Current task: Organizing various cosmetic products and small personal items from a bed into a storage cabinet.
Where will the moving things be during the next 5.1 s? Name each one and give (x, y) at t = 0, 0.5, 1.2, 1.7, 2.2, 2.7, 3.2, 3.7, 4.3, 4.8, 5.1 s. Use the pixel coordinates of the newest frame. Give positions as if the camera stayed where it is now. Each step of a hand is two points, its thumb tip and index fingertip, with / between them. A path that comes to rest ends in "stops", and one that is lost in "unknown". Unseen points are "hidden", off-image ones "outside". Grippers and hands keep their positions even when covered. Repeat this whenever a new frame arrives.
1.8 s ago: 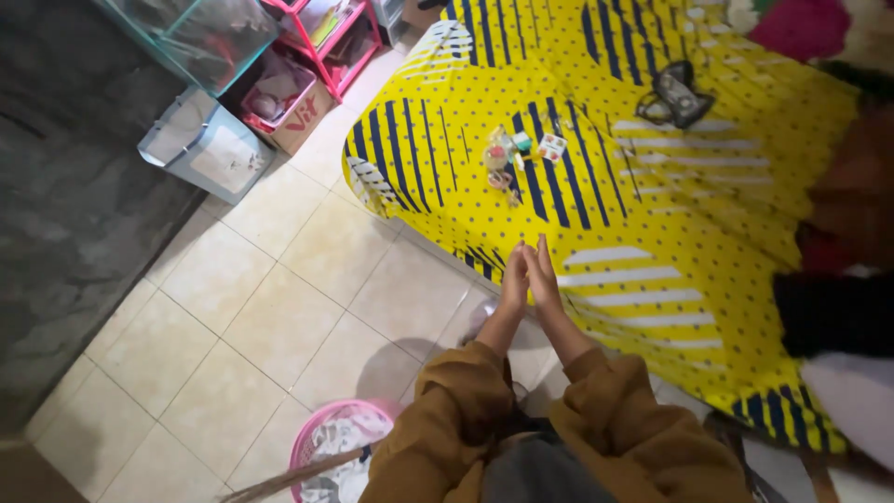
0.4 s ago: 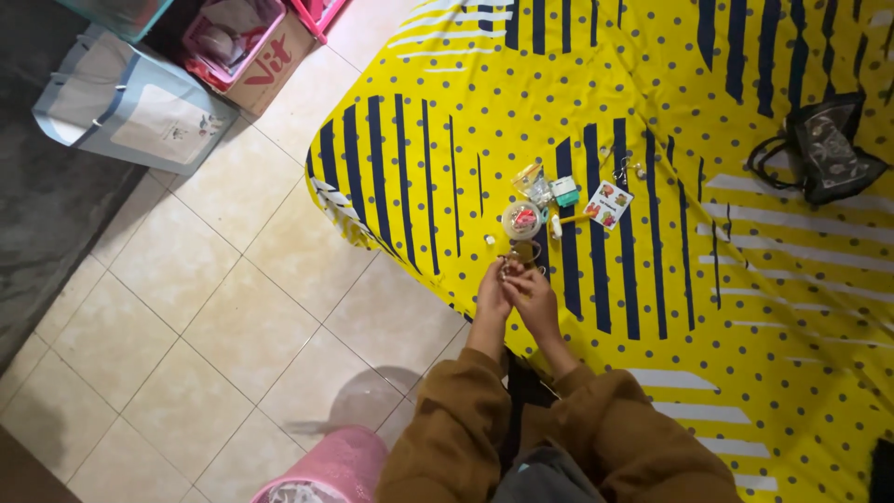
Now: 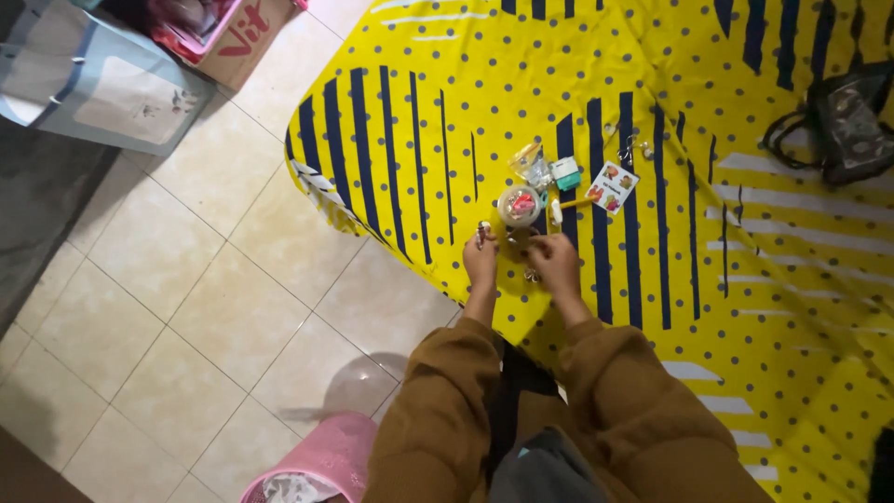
beaded bracelet: (482, 235) (491, 261) (522, 258) hidden hidden hidden hidden hidden outside outside hidden
round pink wristwatch: (518, 240) (527, 249) (513, 243) (497, 259) (498, 286) (536, 247) (517, 254) (318, 451) outside outside outside
small yellow and white item: (564, 207) (564, 207) (564, 207) (548, 229) (556, 257) (557, 237) (556, 251) (315, 496) outside outside outside
left hand: (488, 235)/(492, 229) (471, 249)/(495, 242) (503, 226)/(519, 227) (482, 239)/(501, 244) (486, 268)/(512, 273) (558, 244)/(552, 238) (548, 245)/(540, 244) outside/(305, 491) outside outside outside
right hand: (537, 242)/(535, 235) (528, 260)/(535, 253) (565, 230)/(561, 217) (547, 223)/(557, 222) (545, 262)/(550, 236) (574, 232)/(581, 211) (582, 240)/(567, 227) outside/(333, 477) outside outside outside

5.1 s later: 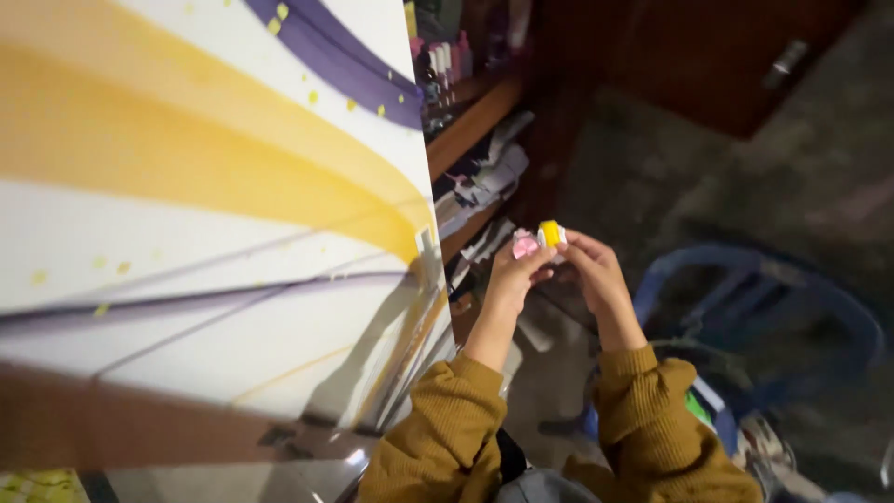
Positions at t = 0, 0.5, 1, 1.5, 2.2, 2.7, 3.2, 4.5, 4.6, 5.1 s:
beaded bracelet: hidden hidden hidden hidden hidden hidden (408, 164) (412, 128) (409, 133) (391, 163)
round pink wristwatch: (524, 247) (501, 68) (497, 64) (496, 71) (497, 78) (487, 83) (453, 118) (468, 140) (468, 140) hidden
small yellow and white item: (550, 235) (535, 50) (527, 69) (519, 86) hidden hidden (514, 109) stops
left hand: (548, 251)/(544, 240) (522, 62)/(513, 64) (514, 61)/(506, 68) (513, 69)/(506, 75) (516, 77)/(509, 82) (469, 79)/(491, 88) (400, 156)/(400, 146) (425, 145)/(414, 137) (418, 146)/(404, 139) (415, 177)/(401, 173)
right hand: (564, 246)/(554, 234) (543, 48)/(537, 44) (518, 73)/(518, 69) (522, 78)/(520, 77) (521, 74)/(518, 66) (494, 86)/(487, 85) (459, 118)/(447, 120) (416, 110)/(403, 106) (412, 114)/(396, 111) (394, 162)/(394, 164)

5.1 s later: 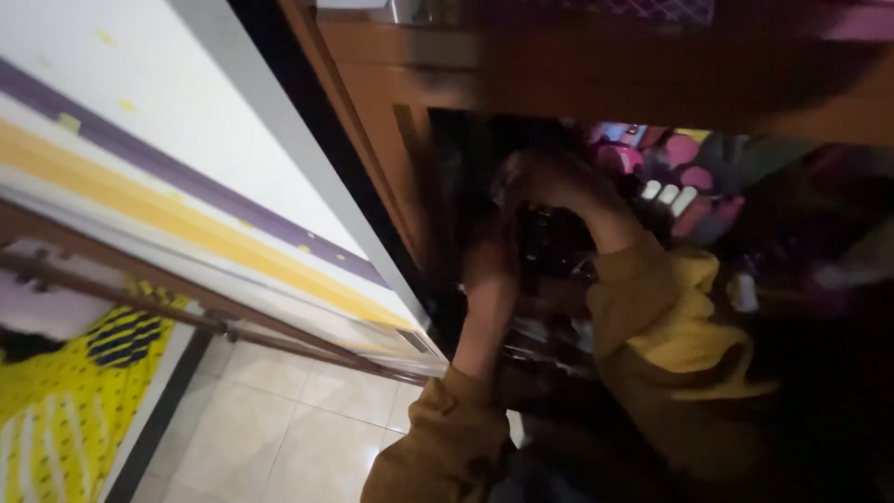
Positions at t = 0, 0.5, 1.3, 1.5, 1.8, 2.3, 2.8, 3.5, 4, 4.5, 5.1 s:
left hand: (506, 228)/(502, 211) (475, 233)/(477, 241) (466, 244)/(478, 236) (499, 241)/(504, 217) (426, 310)/(472, 268) outside outside outside outside outside outside
right hand: (502, 196)/(504, 197) (485, 210)/(472, 205) (478, 212)/(467, 208) (518, 194)/(513, 189) (491, 364)/(477, 302) outside outside outside outside outside outside

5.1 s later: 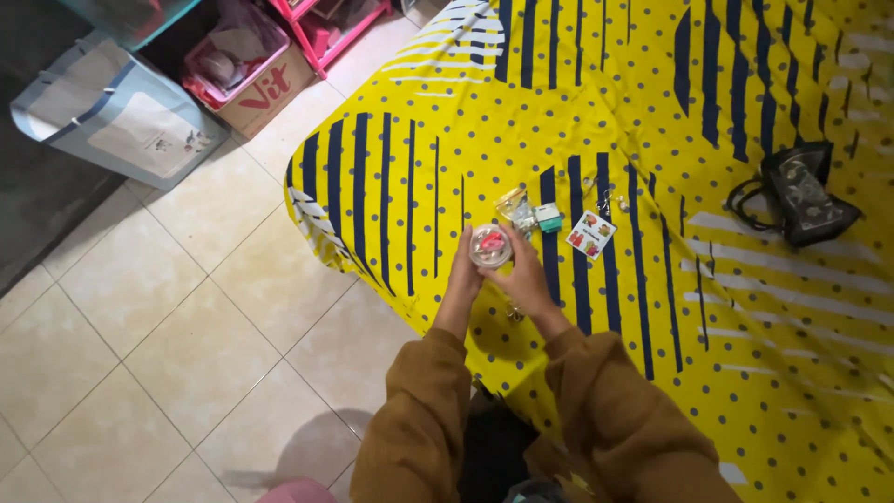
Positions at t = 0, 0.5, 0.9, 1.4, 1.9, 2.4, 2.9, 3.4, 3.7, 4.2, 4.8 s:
round clear plastic container: (490, 246) (473, 232) (469, 224) (492, 238) (519, 263) (526, 298) (491, 263) (483, 262) (481, 271) (481, 279) (485, 294)
small clear plastic bag: (515, 210) (512, 207) (533, 217) (505, 272) (505, 306) stops
bunch of red and teal hair clips: (492, 242) (475, 227) (472, 219) (492, 232) (518, 253) (529, 299) (490, 253) (486, 254) (484, 272) (484, 274) (512, 259)
left hand: (466, 228)/(490, 230) (454, 218)/(469, 223) (452, 213)/(466, 218) (471, 225)/(486, 231) (490, 245)/(505, 244) (498, 276)/(509, 274) (464, 242)/(473, 247) (466, 238)/(467, 246) (464, 248)/(459, 243) (471, 264)/(467, 256) (478, 289)/(466, 281)
right hand: (478, 271)/(500, 224) (508, 225)/(521, 206) (541, 228)/(540, 224) (521, 263)/(515, 255) (543, 268)/(539, 261) (534, 306)/(534, 294) (508, 235)/(516, 232) (503, 247)/(501, 236) (483, 259)/(482, 255) (482, 261)/(482, 257) (509, 253)/(511, 247)

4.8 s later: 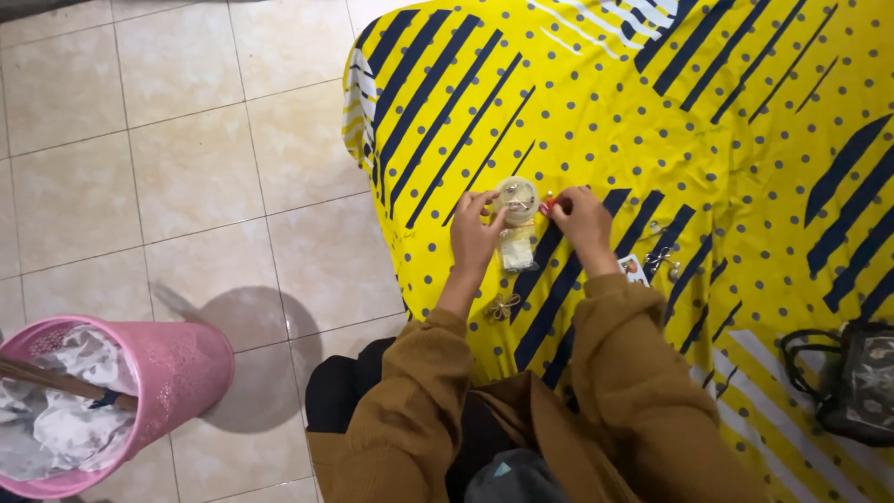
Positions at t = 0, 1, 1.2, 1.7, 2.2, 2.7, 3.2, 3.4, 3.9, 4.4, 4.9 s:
round clear plastic container: (515, 200) (504, 214) (505, 199) stops
small clear plastic bag: (517, 249) (517, 249) (517, 249) (518, 262) (523, 254) (518, 245) (536, 253) (531, 243) (546, 249) (542, 245) (543, 259)
left hand: (505, 209)/(498, 195) (494, 206)/(491, 191) (487, 211)/(484, 204) (508, 256)/(498, 257) (519, 264)/(527, 259) (527, 261)/(525, 261) (541, 261)/(534, 260) (539, 254)/(534, 256) (543, 251)/(537, 255) (541, 253)/(530, 248) (529, 228)/(557, 238)
right hand: (553, 203)/(559, 200) (511, 208)/(497, 190) (520, 199)/(515, 187) (528, 256)/(544, 233) (537, 275)/(538, 269) (533, 257)/(530, 254) (544, 260)/(541, 253) (547, 256)/(544, 250) (554, 246)/(553, 242) (540, 249)/(540, 226) (554, 255)/(546, 239)

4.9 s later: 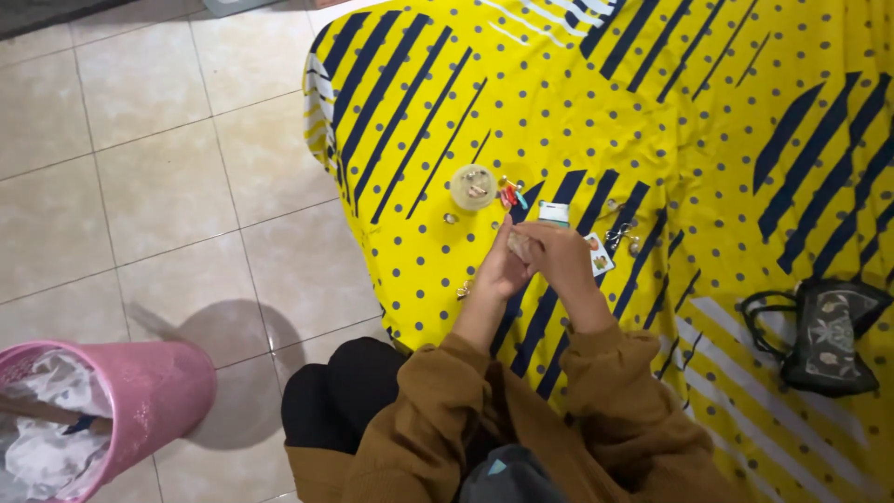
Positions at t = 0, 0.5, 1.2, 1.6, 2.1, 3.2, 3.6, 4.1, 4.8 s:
small clear plastic bag: (518, 246) (524, 233) (516, 233) (505, 234) (499, 233) (473, 230) (474, 226) (471, 227) (464, 224)
small silver brooch pin: (612, 205) (612, 205) (536, 220) (509, 223) (506, 232) hidden hidden hidden hidden
dark metal pins with beads: (620, 235) (620, 235) (620, 235) (620, 235) (620, 235) (623, 216) (613, 207) (461, 235) (453, 235)
left hand: (505, 218)/(532, 226) (510, 210)/(527, 219) (502, 212)/(518, 219) (493, 214)/(511, 220) (483, 213)/(495, 215) (451, 213)/(478, 213) (453, 214)/(479, 210) (447, 216)/(475, 206) (444, 214)/(464, 201)
right hand: (527, 239)/(518, 225) (617, 192)/(613, 181) (546, 221)/(545, 218) (515, 232)/(518, 218) (521, 235)/(518, 229) (631, 224)/(638, 219) (621, 213)/(626, 211) (479, 238)/(483, 237) (469, 242)/(473, 234)

